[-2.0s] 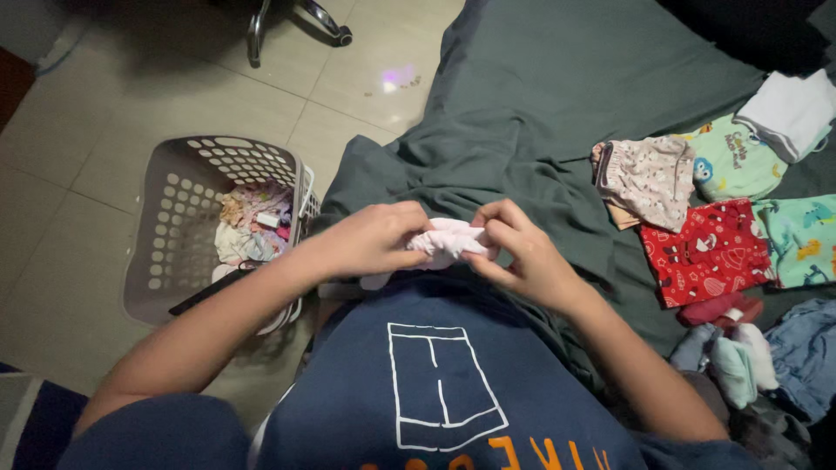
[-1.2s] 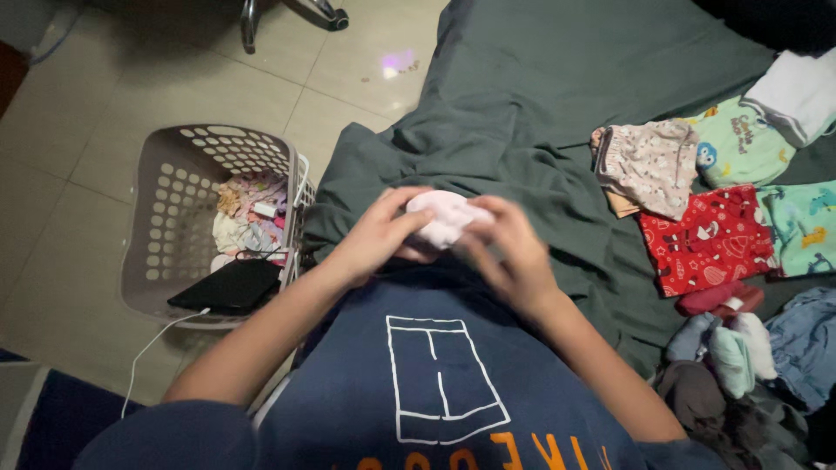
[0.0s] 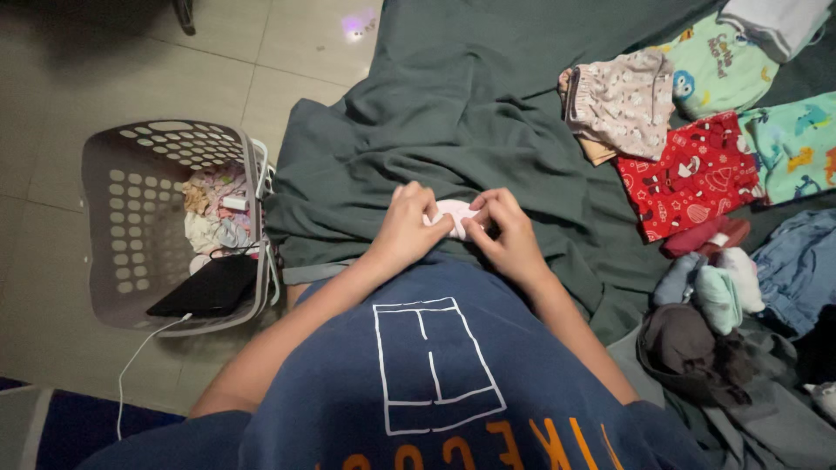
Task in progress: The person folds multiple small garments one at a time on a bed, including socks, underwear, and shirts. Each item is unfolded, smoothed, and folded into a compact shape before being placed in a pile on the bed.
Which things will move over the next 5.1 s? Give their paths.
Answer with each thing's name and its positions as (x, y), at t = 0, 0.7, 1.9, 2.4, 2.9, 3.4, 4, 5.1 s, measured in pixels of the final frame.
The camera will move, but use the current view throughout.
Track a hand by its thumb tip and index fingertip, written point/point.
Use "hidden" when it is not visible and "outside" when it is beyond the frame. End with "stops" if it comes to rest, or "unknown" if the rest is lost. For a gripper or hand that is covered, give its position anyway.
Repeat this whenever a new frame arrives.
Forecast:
light pink underwear: (452, 217) (456, 212) (447, 204) (455, 195) (458, 219) (465, 199) (473, 185) outside
left hand: (447, 218)/(427, 214) (430, 213)/(433, 201) (421, 198)/(424, 190) (435, 227)/(440, 201) (425, 221)/(429, 205) (443, 214)/(440, 210) (445, 199)/(453, 187) (755, 255)/(770, 216)
right hand: (467, 224)/(479, 224) (473, 212)/(475, 199) (467, 216)/(479, 207) (483, 209)/(477, 193) (485, 232)/(486, 216) (478, 214)/(486, 215) (492, 192)/(493, 182) (781, 288)/(785, 289)

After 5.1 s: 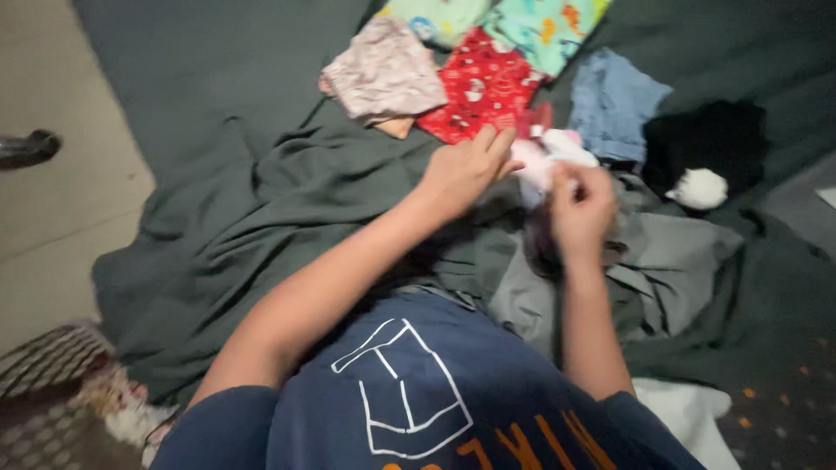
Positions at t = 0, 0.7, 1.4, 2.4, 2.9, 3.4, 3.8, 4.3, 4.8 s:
light pink underwear: (534, 163) hidden hidden hidden (513, 253) stops
pale underwear with light blue waistband: hidden hidden hidden (109, 441) (132, 315) (153, 357) (149, 306) (150, 359) (157, 341)
left hand: (517, 165)/(505, 131) (131, 386)/(133, 385) (184, 421)/(165, 430) (101, 438)/(63, 432) (15, 423)/outside outside outside outside (22, 463)/outside
right hand: (559, 171)/(563, 169) (124, 369)/(124, 360) (160, 432)/(164, 413) (147, 430)/(94, 410) (224, 210)/(194, 198) (271, 272)/(256, 257) (253, 216)/(231, 205) (244, 253)/(231, 255) (244, 207)/(226, 184)

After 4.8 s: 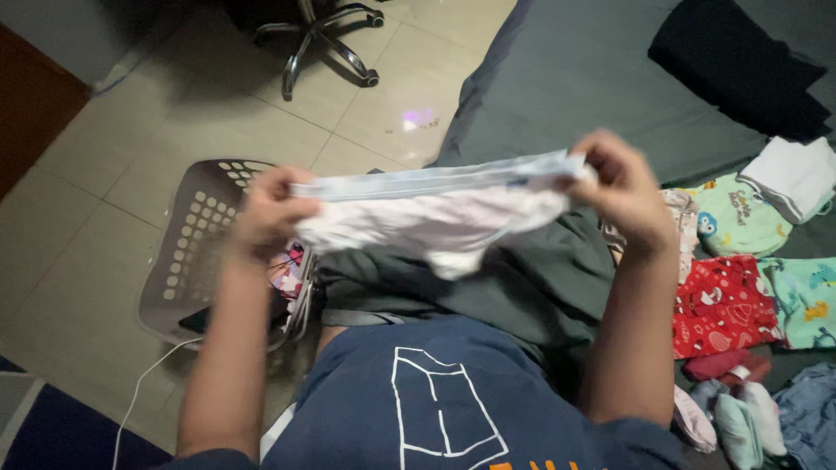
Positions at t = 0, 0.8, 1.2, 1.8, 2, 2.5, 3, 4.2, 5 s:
pale underwear with light blue waistband: (438, 213) (479, 222) (480, 242) (527, 131) (522, 136) (531, 121) (530, 118) (531, 106) (503, 171)
left hand: (317, 207)/(310, 192) (428, 248)/(444, 224) (412, 236)/(430, 226) (462, 138)/(476, 129) (457, 145)/(457, 144) (485, 155)/(498, 140) (487, 134)/(496, 130) (497, 112)/(505, 103) (456, 159)/(482, 156)
right hand: (565, 186)/(571, 164) (512, 316)/(509, 293) (558, 311)/(545, 298) (590, 198)/(587, 193) (582, 191)/(584, 190) (550, 181)/(557, 165) (560, 158)/(561, 152) (558, 125)/(560, 117) (560, 212)/(538, 196)

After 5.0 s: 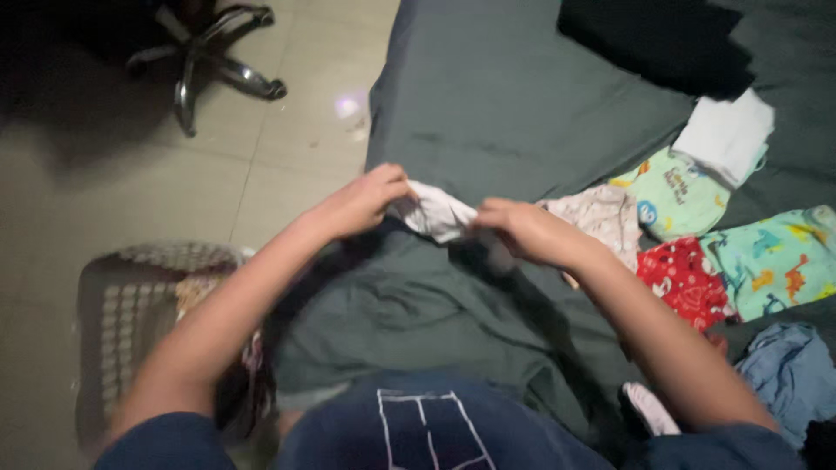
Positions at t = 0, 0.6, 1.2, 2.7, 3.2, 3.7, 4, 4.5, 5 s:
pale underwear with light blue waistband: (435, 211) (427, 320) (417, 313) (444, 337) (453, 332) (440, 330) (454, 327) (439, 305) (453, 333)
left hand: (384, 206)/(410, 199) (404, 345)/(392, 316) (389, 301)/(393, 276) (439, 355)/(429, 321) (444, 343)/(435, 319) (422, 311)/(427, 302) (441, 361)/(443, 326) (419, 297)/(420, 288) (438, 350)/(445, 324)
right hand: (502, 245)/(476, 231) (453, 342)/(468, 331) (415, 376)/(422, 351) (456, 350)/(466, 342) (465, 338)/(463, 314) (453, 353)/(455, 323) (472, 313)/(474, 305) (456, 324)/(465, 305) (471, 320)/(473, 311)

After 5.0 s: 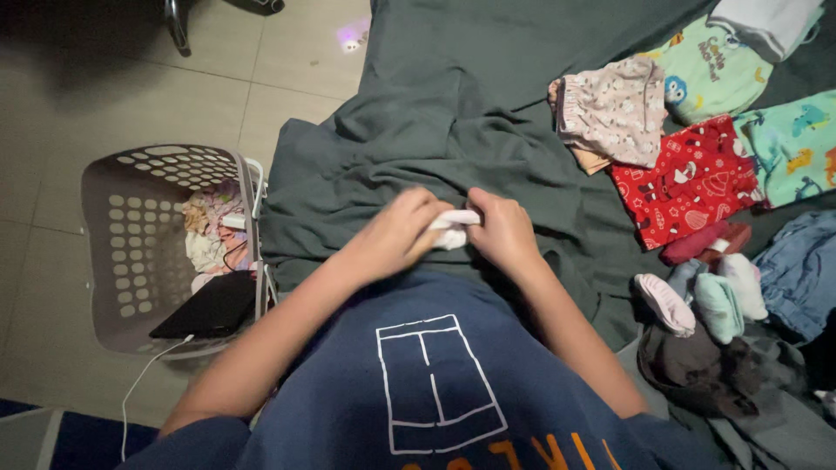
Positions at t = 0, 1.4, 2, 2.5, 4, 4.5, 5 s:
pale underwear with light blue waistband: (452, 227) (449, 199) (483, 200) (813, 267) hidden hidden (702, 311)
cream underwear with orange print: (204, 251) (204, 251) (204, 251) hidden (198, 240) (245, 186) (342, 184)
left hand: (436, 237)/(443, 211) (418, 200)/(425, 186) (459, 189)/(461, 178) (764, 247)/(754, 211) (215, 244)/(209, 236) (268, 206)/(259, 184) (381, 206)/(365, 137)
right hand: (472, 220)/(473, 210) (473, 210)/(477, 206) (478, 216)/(498, 199) (769, 281)/(801, 279) (240, 223)/(231, 207) (302, 181)/(297, 181) (378, 162)/(383, 154)

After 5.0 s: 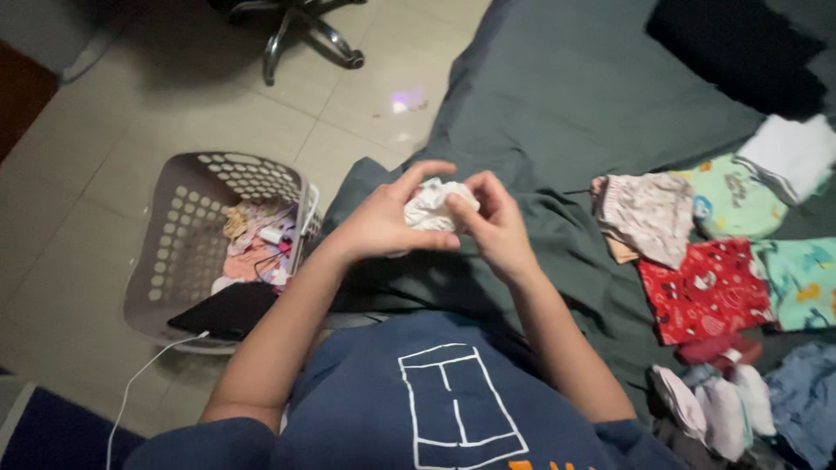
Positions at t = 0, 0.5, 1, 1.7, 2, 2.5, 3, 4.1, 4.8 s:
cream underwear with orange print: (436, 209) (449, 206) (435, 201) (465, 196) (494, 255) (507, 201) (527, 172) (499, 225) (484, 243)
left hand: (447, 238)/(448, 175) (426, 204)/(437, 184) (325, 143)/(346, 131) (384, 158)/(406, 124) (470, 195)/(487, 158) (411, 190)/(412, 170) (407, 198)/(413, 184) (397, 218)/(412, 213) (394, 280)/(417, 264)
right hand: (450, 199)/(455, 194) (487, 208)/(486, 195) (536, 202)/(530, 190) (500, 268)/(494, 224) (491, 183)/(504, 170) (592, 190)/(589, 170) (614, 225)/(620, 220) (582, 278)/(586, 271) (565, 335)/(544, 316)

